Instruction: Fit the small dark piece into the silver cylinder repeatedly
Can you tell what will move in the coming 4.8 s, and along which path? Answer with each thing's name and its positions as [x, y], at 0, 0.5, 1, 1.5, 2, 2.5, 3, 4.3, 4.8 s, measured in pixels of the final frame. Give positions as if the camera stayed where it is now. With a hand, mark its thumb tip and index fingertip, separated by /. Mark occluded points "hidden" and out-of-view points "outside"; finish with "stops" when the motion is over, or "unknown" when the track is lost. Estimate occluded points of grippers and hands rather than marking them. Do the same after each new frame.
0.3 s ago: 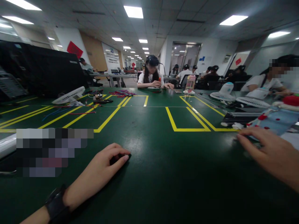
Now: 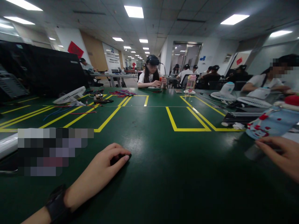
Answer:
silver metal cylinder: [254, 151] [254, 151] [210, 153] [166, 154] [171, 155] [220, 145] [249, 151] stops
small dark piece: hidden hidden hidden [166, 150] [160, 155] [162, 161] stops
left hand: [129, 157]/[134, 153] [129, 157]/[133, 154] [130, 156]/[135, 153] [141, 154]/[143, 150] [159, 154]/[161, 155] [133, 153]/[135, 148] [127, 155]/[130, 152] [125, 154]/[127, 156] [125, 154]/[127, 156]

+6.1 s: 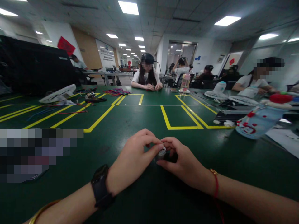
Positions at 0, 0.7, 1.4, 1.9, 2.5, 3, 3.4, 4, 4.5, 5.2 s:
silver metal cylinder: [161, 154] [220, 143] [238, 147] [238, 147] [238, 147] [186, 148] [158, 154] [166, 153] [228, 144] [228, 144]
small dark piece: [154, 159] [154, 159] hidden hidden hidden hidden [157, 148] [153, 159] [153, 159] hidden
left hand: [160, 145]/[163, 148] [123, 151]/[126, 143] [115, 154]/[118, 148] [118, 154]/[120, 150] [117, 156]/[120, 150] [118, 154]/[121, 151] [150, 149]/[152, 146] [152, 160]/[155, 155] [121, 157]/[122, 150] [124, 159]/[127, 153]
right hand: [161, 164]/[161, 142] [215, 149]/[216, 135] [164, 154]/[163, 154] unknown

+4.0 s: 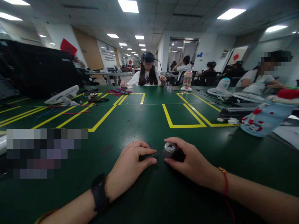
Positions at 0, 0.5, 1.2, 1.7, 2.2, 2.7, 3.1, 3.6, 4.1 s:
silver metal cylinder: [169, 151] [233, 142] [233, 142] [233, 142] [216, 138] [160, 153] [168, 153] [229, 140] [235, 144]
small dark piece: [156, 157] [156, 158] hidden hidden hidden [160, 148] [157, 154] [159, 160] [155, 160]
left hand: [155, 159]/[157, 153] [124, 156]/[125, 149] [127, 158]/[130, 152] [125, 159]/[129, 152] [127, 158]/[130, 153] [151, 150]/[155, 147] [156, 154]/[158, 155] [127, 156]/[130, 151] [126, 157]/[127, 153]
right hand: [170, 160]/[166, 141] [221, 147]/[225, 129] [233, 135]/[231, 133] [241, 135]/[240, 136] [218, 139]/[216, 131] [160, 163]/[159, 136] [168, 164]/[165, 148] [221, 146]/[222, 132] [162, 160]/[159, 157]

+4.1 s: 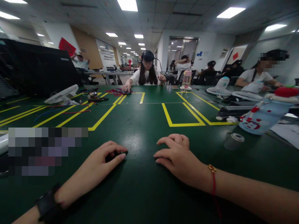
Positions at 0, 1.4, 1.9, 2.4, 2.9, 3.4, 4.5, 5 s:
silver metal cylinder: [234, 141] [234, 141] [201, 140] [159, 150] [162, 150] [199, 136] [244, 143] [244, 143]
small dark piece: [155, 158] hidden hidden [159, 146] [153, 144] [157, 156] stops
left hand: [126, 154]/[128, 151] [128, 156]/[130, 152] [128, 156]/[131, 154] [153, 146]/[156, 145] [153, 145]/[155, 147] [136, 146]/[139, 145] [129, 153]/[131, 153] [128, 152]/[130, 155]
right hand: [162, 158]/[158, 154] [240, 137]/[240, 135] [205, 142]/[200, 129] [158, 163]/[159, 137] [162, 159]/[159, 144] [197, 143]/[197, 129] [188, 156]/[180, 147] [238, 126]/[237, 122]

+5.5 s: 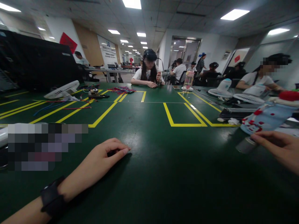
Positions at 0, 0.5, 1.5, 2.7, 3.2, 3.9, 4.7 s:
silver metal cylinder: [246, 145] [245, 146] [165, 151] [244, 143] stops
left hand: [129, 151]/[130, 153] [129, 151]/[131, 153] [165, 140]/[166, 143] [122, 148]/[124, 144] [122, 150]/[125, 146] [126, 155]/[122, 152] [125, 159]/[125, 160]
right hand: [254, 137]/[256, 138] [250, 146]/[250, 137] [163, 160]/[163, 137] [216, 149]/[218, 132] [200, 134]/[198, 132] [246, 137]/[247, 137] [242, 146]/[243, 136]

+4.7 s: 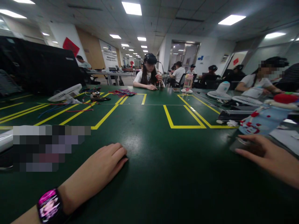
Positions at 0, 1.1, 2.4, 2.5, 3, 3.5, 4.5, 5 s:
silver metal cylinder: [240, 145] [172, 151] [235, 144] [235, 144] [235, 144] [235, 144] [172, 149] [173, 150]
small dark piece: hidden [164, 141] hidden hidden hidden hidden [170, 143] [167, 148]
left hand: [126, 160]/[127, 161] [164, 142]/[166, 144] [124, 152]/[127, 148] [124, 152]/[127, 148] [126, 155]/[129, 149] [125, 155]/[130, 148] [167, 144]/[169, 142] [172, 144]/[174, 144]
right hand: [241, 147]/[241, 138] [170, 160]/[168, 143] [166, 159]/[163, 156] [174, 150]/[172, 149] [244, 135]/[245, 138] [243, 140]/[238, 133] [171, 157]/[170, 142] [172, 158]/[170, 144]

